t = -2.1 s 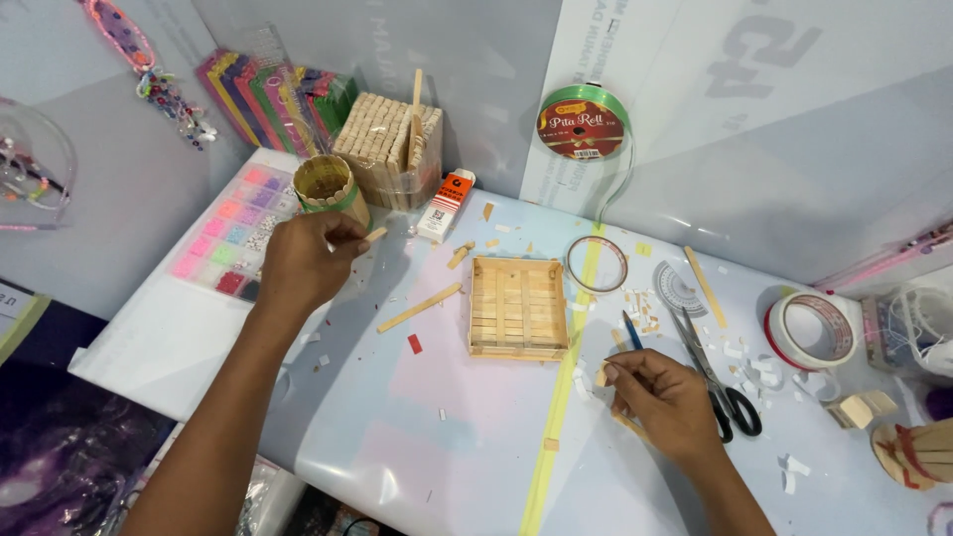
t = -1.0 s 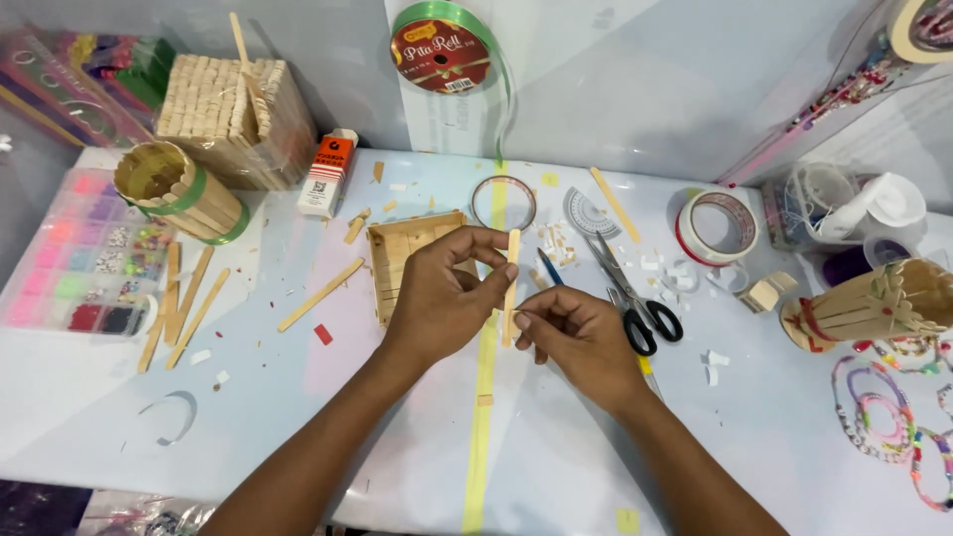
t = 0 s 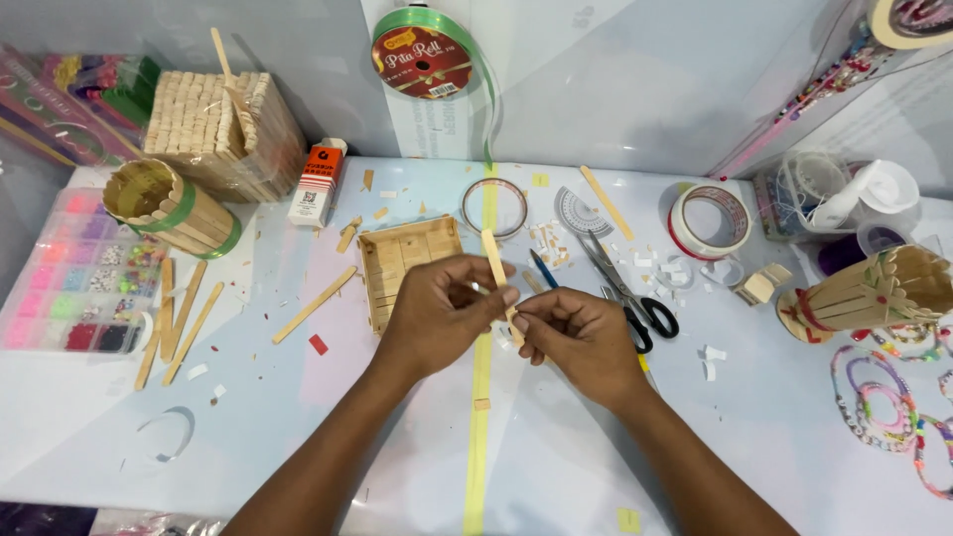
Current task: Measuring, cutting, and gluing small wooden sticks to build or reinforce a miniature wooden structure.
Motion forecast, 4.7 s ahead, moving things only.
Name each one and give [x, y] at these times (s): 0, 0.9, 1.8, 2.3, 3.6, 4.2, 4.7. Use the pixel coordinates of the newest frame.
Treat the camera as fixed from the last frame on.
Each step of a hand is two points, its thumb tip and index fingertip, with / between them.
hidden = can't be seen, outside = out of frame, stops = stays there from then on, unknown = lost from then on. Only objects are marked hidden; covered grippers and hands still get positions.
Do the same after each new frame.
long wooden craft stick: [502, 283] [496, 278] [515, 333] [514, 338] [465, 282] stops
short wooden stick piece: [512, 314] [524, 300] [516, 333] [514, 338] hidden hidden hidden
blue pencil: [545, 271] [545, 271] [545, 271] [545, 271] [545, 271] [545, 271] [572, 313]
black-handled scissors: [624, 293] [624, 293] [624, 293] [624, 293] [621, 292] [606, 294] [606, 329]
left hand: [509, 294]/[510, 276] [514, 290]/[509, 277] [498, 337]/[509, 329] [497, 344]/[509, 345] [459, 285]/[467, 286] [455, 283]/[465, 284] [453, 289]/[464, 288]
right hand: [522, 324]/[517, 314] [524, 312]/[528, 299] [528, 334]/[525, 328] [526, 343]/[523, 332] [636, 315]/[645, 287] [626, 330]/[630, 291] [561, 305]/[575, 297]

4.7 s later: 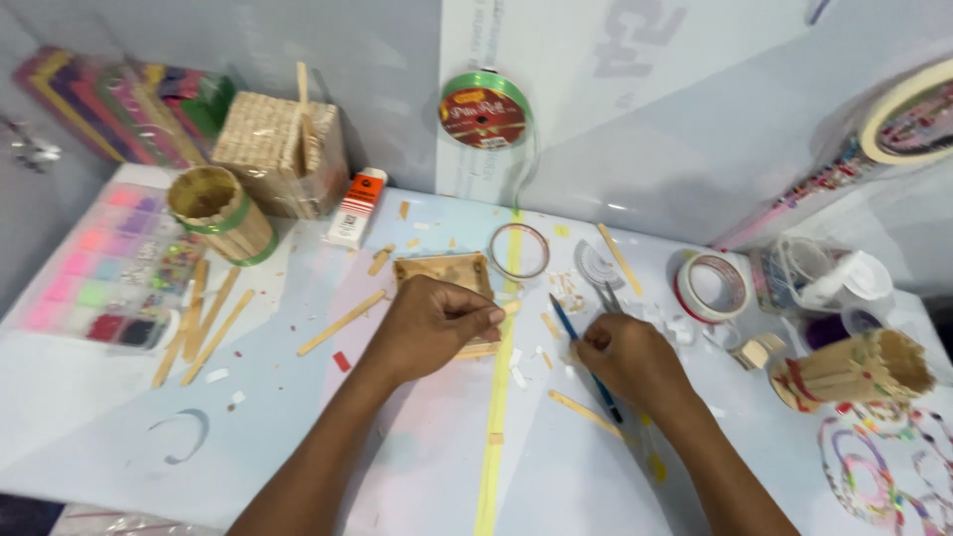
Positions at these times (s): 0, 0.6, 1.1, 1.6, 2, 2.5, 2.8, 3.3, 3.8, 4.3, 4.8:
long wooden craft stick: [506, 310] hidden hidden [502, 314] [514, 317] [525, 327] [537, 335] [537, 340] stops
blue pencil: [585, 357] [375, 94] [210, 179] [223, 175] stops
black-handled scissors: [612, 304] [612, 304] [612, 304] [612, 304] [627, 339] [642, 336] [586, 375] [558, 376] [578, 373] [559, 379] [559, 378]
left hand: [493, 320]/[502, 320] [494, 335]/[499, 338] [483, 337]/[484, 337] [487, 326]/[501, 323] [506, 325]/[512, 325] [517, 334]/[522, 334] [530, 341]/[531, 344] [532, 344]/[532, 352] stops
right hand: [579, 349]/[590, 343] [375, 118]/[383, 92] [230, 156]/[232, 148] [552, 256]/[551, 235] [652, 381]/[651, 343] [661, 384]/[657, 335] [592, 425]/[573, 374] [565, 422]/[549, 373] [587, 402]/[559, 369] [565, 420]/[548, 375] [563, 421]/[546, 374]

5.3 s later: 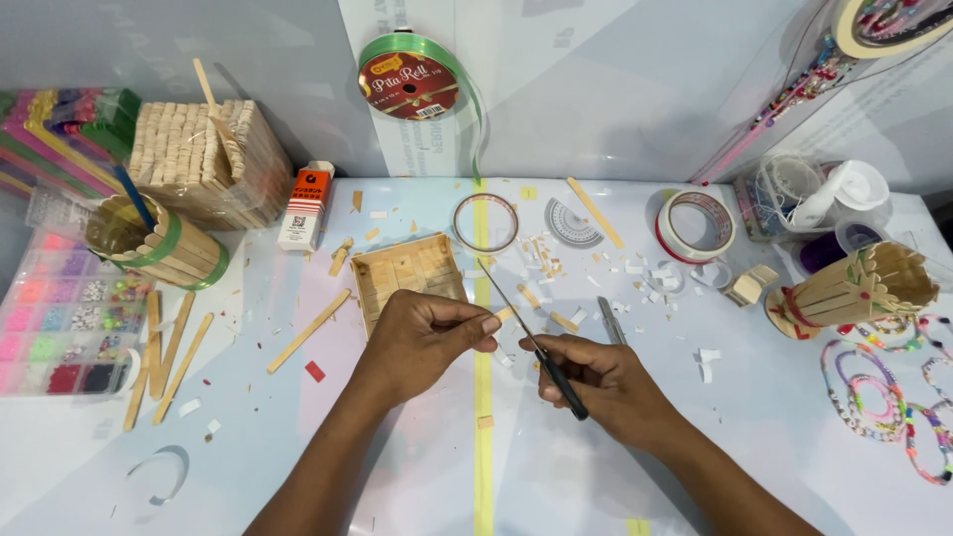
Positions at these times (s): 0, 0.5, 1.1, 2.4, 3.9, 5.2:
long wooden craft stick: [502, 316] [504, 317] [511, 321] [482, 272] [521, 277] [552, 307]
black-handled scissors: [535, 344] [537, 342] [568, 319] [611, 249] [542, 286] [547, 379]
left hand: [496, 322]/[500, 329] [497, 322]/[503, 325] [506, 326]/[512, 330] [515, 330]/[508, 310] [504, 339]/[506, 327] [511, 343]/[512, 331]
right hand: [542, 391]/[524, 343] [542, 391]/[525, 342] [554, 365]/[554, 324] [557, 278]/[588, 251] [510, 328]/[529, 283] [543, 413]/[534, 391]

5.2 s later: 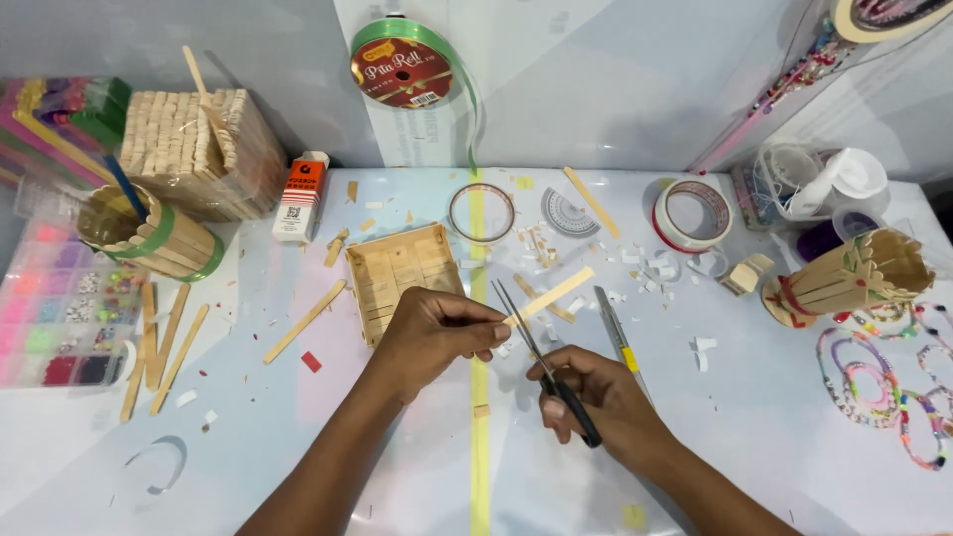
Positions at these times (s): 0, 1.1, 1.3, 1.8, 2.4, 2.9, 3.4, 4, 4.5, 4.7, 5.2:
long wooden craft stick: [549, 296] [545, 311] [545, 313] [546, 319] [473, 233] stops
short wooden stick piece: [509, 322] [508, 330] [510, 332] [511, 338] [508, 325] [467, 278] [475, 291] [488, 306] [483, 286] [482, 283] [519, 254]
black-handled scissors: [543, 368] [532, 365] [532, 365] [531, 371] [577, 310] [579, 307] [567, 304] [549, 319] stops
left hand: [507, 332]/[509, 320] [509, 341]/[510, 334] [509, 342]/[511, 334] [508, 347]/[512, 342] [497, 340]/[505, 327] [465, 291]/[466, 276] [470, 305]/[474, 290] [479, 317]/[486, 302] [479, 296]/[479, 271] [477, 292]/[478, 264] [460, 338]/[462, 313]
right hand: [540, 401]/[531, 380] [528, 399]/[519, 378] [526, 401]/[517, 380] [526, 405]/[517, 389] [560, 353]/[574, 312] [592, 349]/[607, 314] [578, 346]/[587, 298] [498, 312]/[486, 299] [498, 307]/[493, 291] [495, 300]/[492, 285] [525, 274]/[527, 260]

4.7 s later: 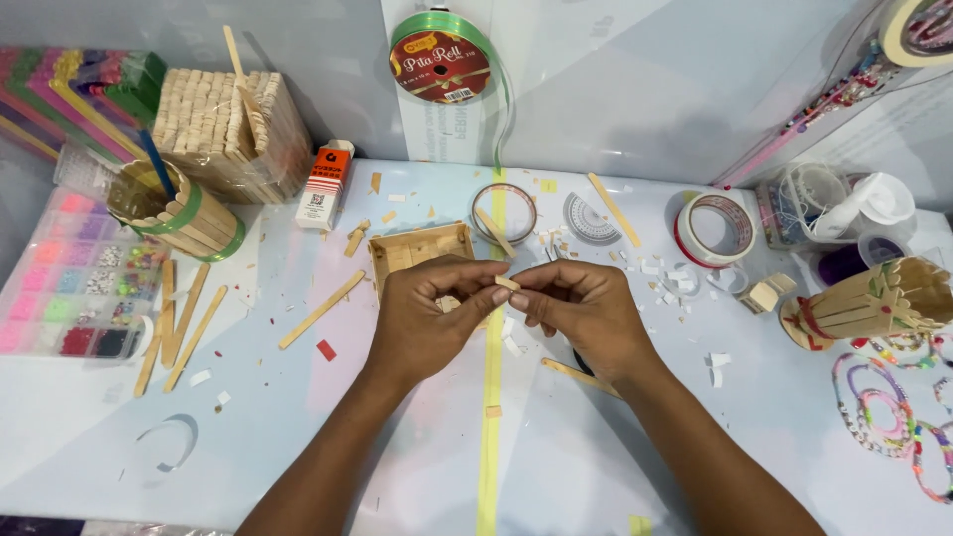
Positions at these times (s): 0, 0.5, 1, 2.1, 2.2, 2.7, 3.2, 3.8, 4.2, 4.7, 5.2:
long wooden craft stick: [496, 232] [496, 232] [496, 232] [496, 232] [496, 232] [495, 231] [504, 229] [575, 280] [527, 303] [529, 318] [531, 302]
short wooden stick piece: [506, 283] [543, 257] [512, 285] [491, 277] [471, 262] [448, 246] [452, 250] [487, 275] [508, 297] [521, 315] [523, 299]
short wooden stick piece: hidden hidden hidden [513, 277] [523, 272] [487, 325] [487, 325] [487, 325] hidden hidden hidden
square wooden stick tray: [423, 255] [424, 270] [405, 263] stops
left hand: [503, 291]/[505, 264] [478, 337]/[482, 311] [447, 316]/[453, 272] [489, 285]/[490, 270] [468, 272]/[468, 257] [454, 252]/[448, 231] [455, 255]/[451, 234] [488, 285]/[490, 262] [512, 311]/[518, 288] [526, 326]/[533, 302] [511, 301]/[515, 291]
right hand: [518, 301]/[515, 286] [548, 277]/[550, 263] [521, 307]/[520, 288] [521, 292]/[517, 281] [524, 291]/[525, 275] [522, 259]/[524, 253] [516, 251]/[520, 241] [571, 277]/[579, 270] [546, 311]/[522, 299] [546, 321]/[526, 325] [548, 304]/[531, 300]

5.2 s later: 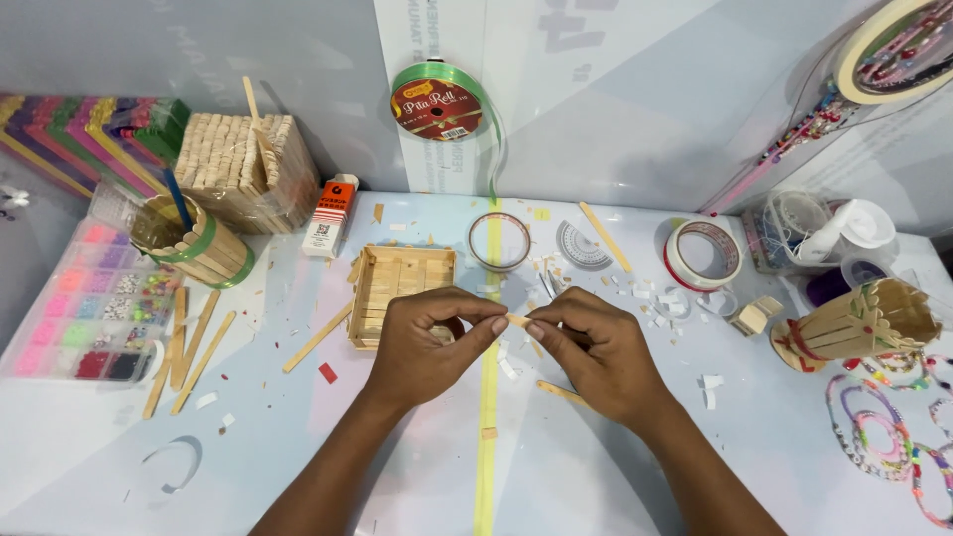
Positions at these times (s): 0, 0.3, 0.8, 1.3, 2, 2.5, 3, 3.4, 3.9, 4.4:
left hand: [501, 320]/[504, 311] [504, 314]/[506, 308] [506, 312]/[509, 303] [517, 331]/[519, 296] [517, 336]/[519, 319] [512, 328]/[510, 297] [511, 335]/[503, 290] [495, 325]/[500, 290] [504, 334]/[510, 303] [503, 336]/[511, 305]
right hand: [537, 323]/[520, 320] [538, 318]/[517, 306] [536, 317]/[518, 300] [544, 334]/[520, 326] [536, 339]/[509, 340] [522, 338]/[517, 315] [524, 337]/[512, 314] [533, 338]/[522, 317] [531, 336]/[522, 321] [531, 339]/[520, 327]

